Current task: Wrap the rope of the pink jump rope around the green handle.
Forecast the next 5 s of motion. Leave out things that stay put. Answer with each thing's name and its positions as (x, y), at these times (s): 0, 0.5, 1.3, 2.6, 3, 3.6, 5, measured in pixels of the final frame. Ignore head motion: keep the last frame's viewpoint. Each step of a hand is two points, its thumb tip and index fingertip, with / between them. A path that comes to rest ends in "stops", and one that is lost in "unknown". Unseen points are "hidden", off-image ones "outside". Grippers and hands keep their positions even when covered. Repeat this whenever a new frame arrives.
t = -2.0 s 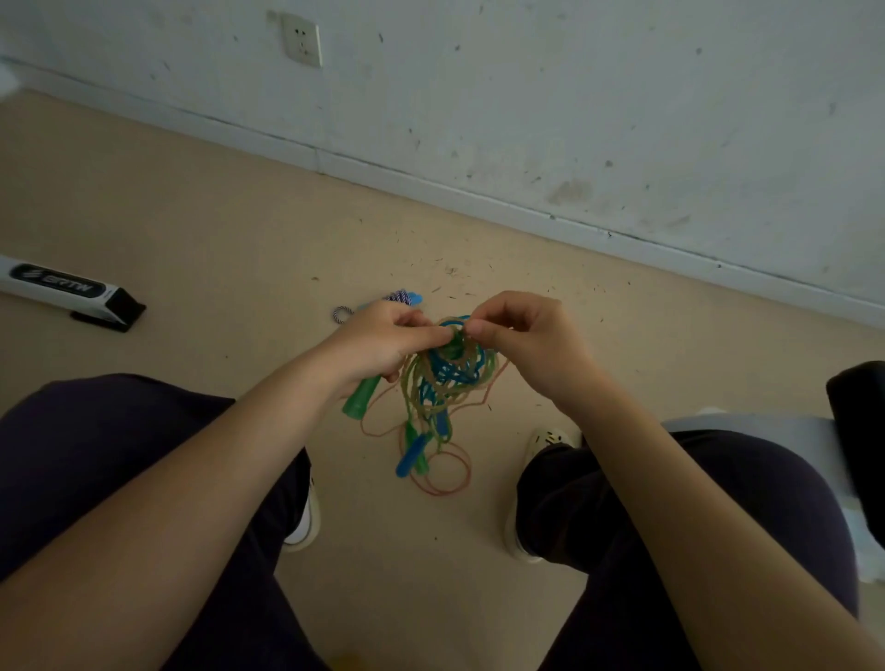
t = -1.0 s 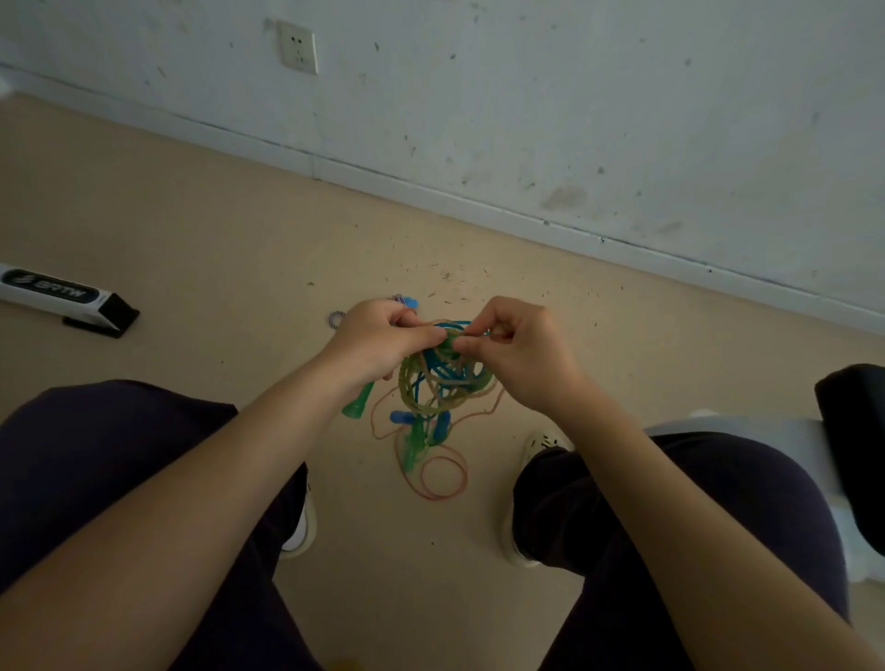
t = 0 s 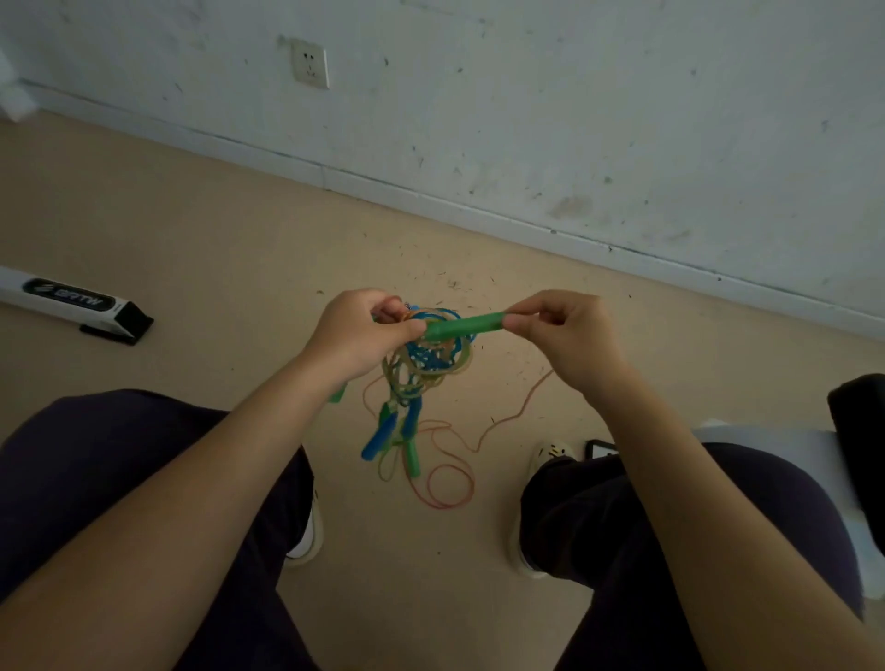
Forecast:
pink jump rope with green handles: (460, 327) (445, 356) (437, 361) (430, 312) (442, 340) (396, 278) (470, 346)
tangled bunch of blue and green jump ropes: (422, 367) (386, 409) (374, 456) stops
left hand: (419, 325)/(407, 324) (439, 319)/(421, 315) (447, 391)/(441, 370) (458, 322)/(448, 332) (474, 359)/(465, 364) (415, 281)/(419, 304) (470, 344)/(474, 344)
right hand: (501, 316)/(505, 317) (484, 340)/(483, 336) (474, 363)/(482, 351) (469, 334)/(513, 265) (479, 318)/(473, 320) (508, 311)/(514, 309) (470, 323)/(471, 323)

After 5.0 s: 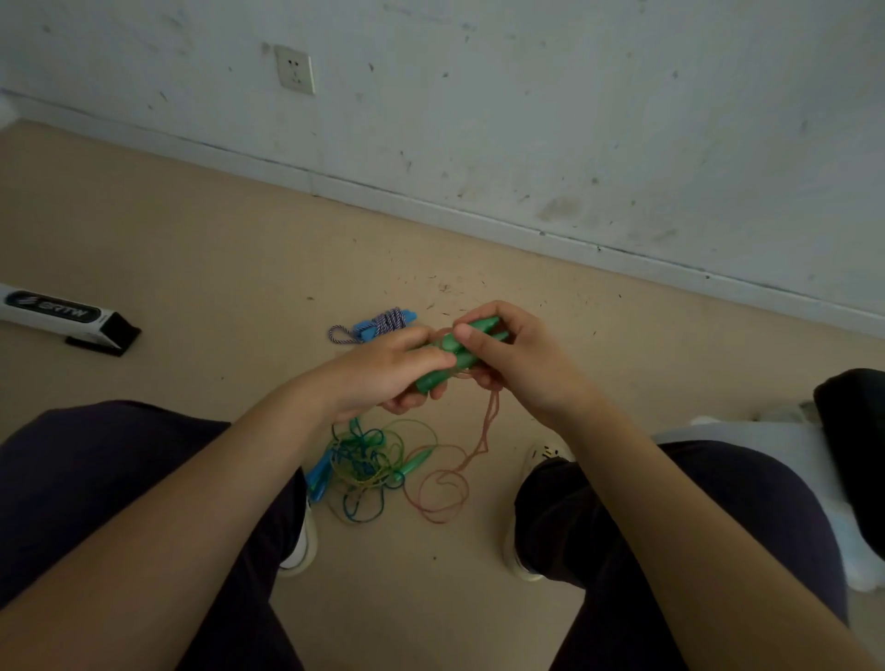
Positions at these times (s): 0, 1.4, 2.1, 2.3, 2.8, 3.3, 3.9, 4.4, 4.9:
pink jump rope with green handles: (458, 351) (452, 311) (414, 287) (422, 324) (467, 383) (464, 378) (449, 333) (429, 302) (458, 353)
left hand: (457, 350)/(462, 349) (449, 321)/(456, 313) (407, 285)/(414, 297) (424, 320)/(420, 326) (475, 390)/(473, 394) (477, 379)/(467, 385) (450, 331)/(454, 308) (420, 296)/(421, 305) (458, 343)/(466, 342)
right hand: (457, 328)/(457, 329) (459, 312)/(448, 316) (445, 340)/(447, 370) (460, 331)/(460, 352) (467, 330)/(467, 348) (462, 329)/(481, 324) (459, 335)/(456, 342) (441, 346)/(438, 365) (459, 341)/(485, 345)

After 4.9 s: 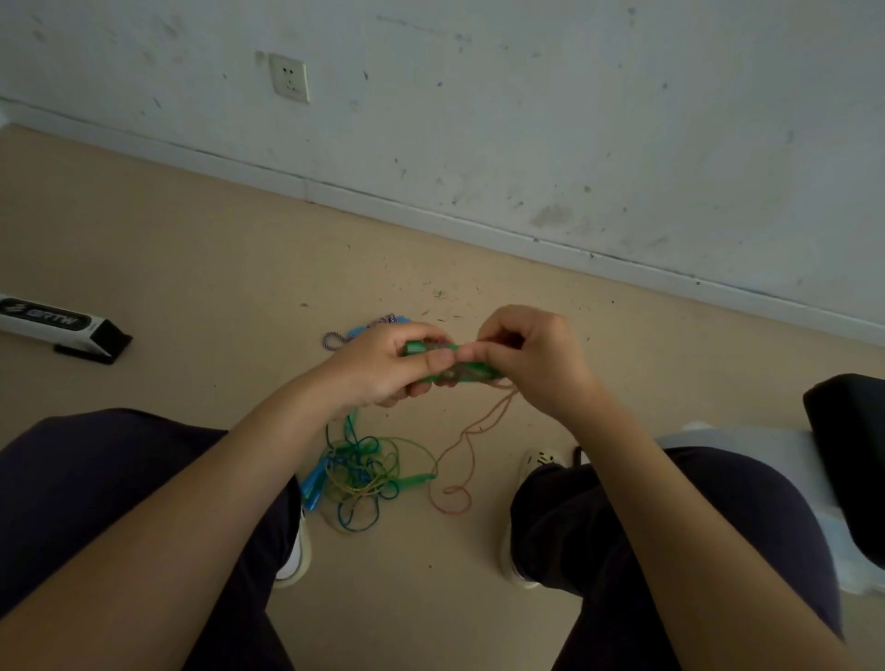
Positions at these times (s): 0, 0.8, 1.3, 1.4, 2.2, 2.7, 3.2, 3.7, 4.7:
pink jump rope with green handles: (454, 361) (441, 315) (421, 330) (439, 355) (447, 343) (418, 325) (456, 378) (453, 379) (432, 316)
left hand: (454, 351)/(461, 349) (437, 325)/(443, 303) (425, 333)/(420, 327) (438, 358)/(436, 352) (448, 354)/(465, 324) (421, 316)/(412, 310) (457, 377)/(475, 360) (456, 389)/(469, 358) (437, 335)/(427, 308)
right hand: (455, 349)/(481, 353) (459, 327)/(454, 321) (459, 334)/(458, 352) (471, 322)/(469, 339) (458, 325)/(458, 339) (438, 357)/(442, 375) (457, 341)/(464, 350) (452, 349)/(480, 350) (451, 340)/(437, 348)

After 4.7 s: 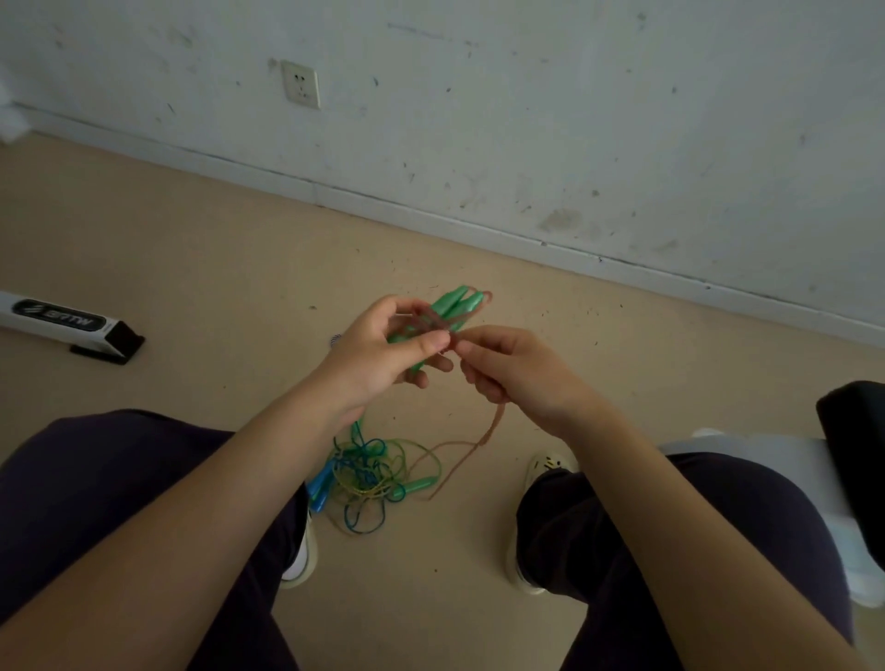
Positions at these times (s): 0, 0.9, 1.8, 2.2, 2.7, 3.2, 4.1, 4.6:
pink jump rope with green handles: (440, 320) (466, 385) (449, 358) (420, 303) (417, 323) (452, 380) (439, 325) (417, 335)
left hand: (444, 338)/(434, 311) (465, 408)/(476, 372) (467, 361)/(474, 326) (433, 322)/(424, 295) (425, 335)/(420, 309) (478, 393)/(475, 366) (440, 342)/(435, 308) (428, 338)/(416, 316)
right hand: (458, 344)/(445, 352) (479, 330)/(479, 343) (466, 327)/(460, 349) (457, 322)/(440, 362) (448, 354)/(449, 365) (460, 357)/(484, 345) (480, 297)/(444, 344) (456, 349)/(467, 374)

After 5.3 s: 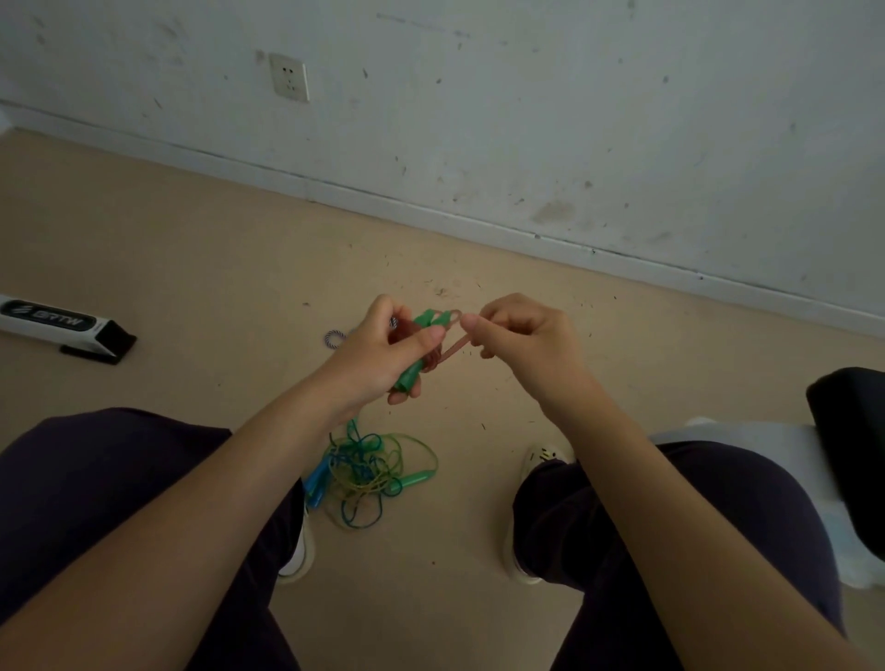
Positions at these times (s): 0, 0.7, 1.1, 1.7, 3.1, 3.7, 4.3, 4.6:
pink jump rope with green handles: (419, 346) (424, 344) (424, 339) (419, 330) (428, 332) (436, 346) (431, 351) (433, 363)
left hand: (436, 324)/(410, 325) (442, 326)/(416, 321) (440, 321)/(412, 319) (436, 321)/(433, 293) (436, 307)/(452, 297) (448, 321)/(463, 308) (453, 347)/(458, 320) (455, 367)/(461, 339)
right hand: (465, 319)/(484, 349) (476, 310)/(505, 330) (474, 316)/(487, 305) (478, 309)/(463, 299) (465, 314)/(472, 309) (467, 312)/(470, 304) (464, 332)/(461, 311) (466, 332)/(477, 329)

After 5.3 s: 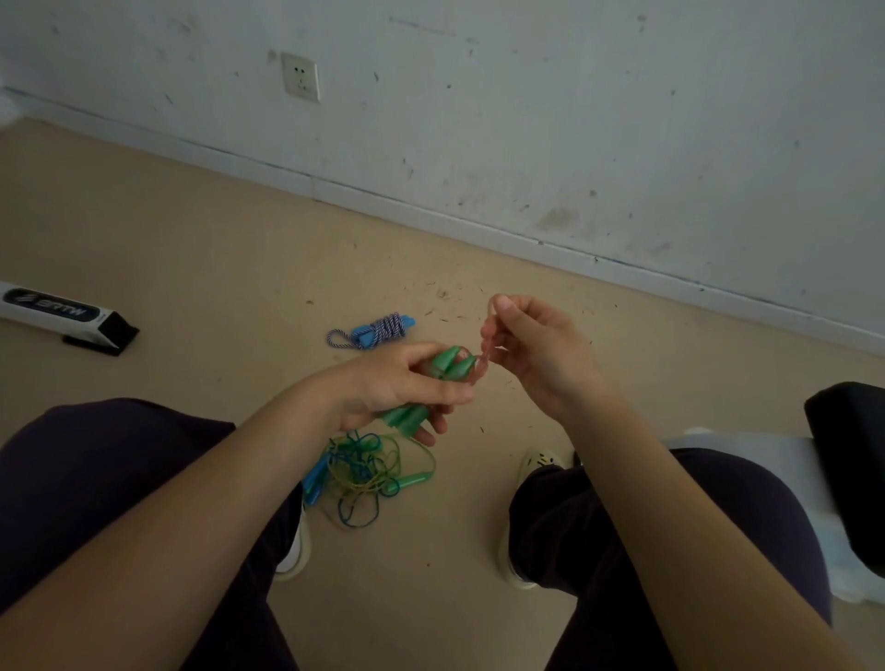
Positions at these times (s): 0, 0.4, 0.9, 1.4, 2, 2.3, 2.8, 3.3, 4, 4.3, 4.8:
pink jump rope with green handles: (431, 386) (415, 382) (422, 389) (412, 381) (405, 358) (403, 356) (404, 368) (416, 368) (386, 308) (394, 336) (388, 338)
left hand: (478, 399)/(472, 379) (461, 374)/(457, 366) (462, 391)/(460, 381) (449, 387)/(447, 370) (443, 376)/(438, 347) (454, 368)/(442, 341) (446, 366)/(437, 367) (466, 387)/(455, 357) (400, 303)/(395, 299) (399, 331)/(384, 328) (385, 340)/(361, 331)
right hand: (495, 302)/(492, 316) (474, 326)/(480, 334) (522, 297)/(537, 313) (457, 350)/(460, 346) (472, 351)/(480, 363) (490, 345)/(498, 356) (470, 393)/(473, 388) (468, 357)/(470, 380) (445, 284)/(446, 305) (429, 325)/(436, 342) (417, 336)/(436, 332)

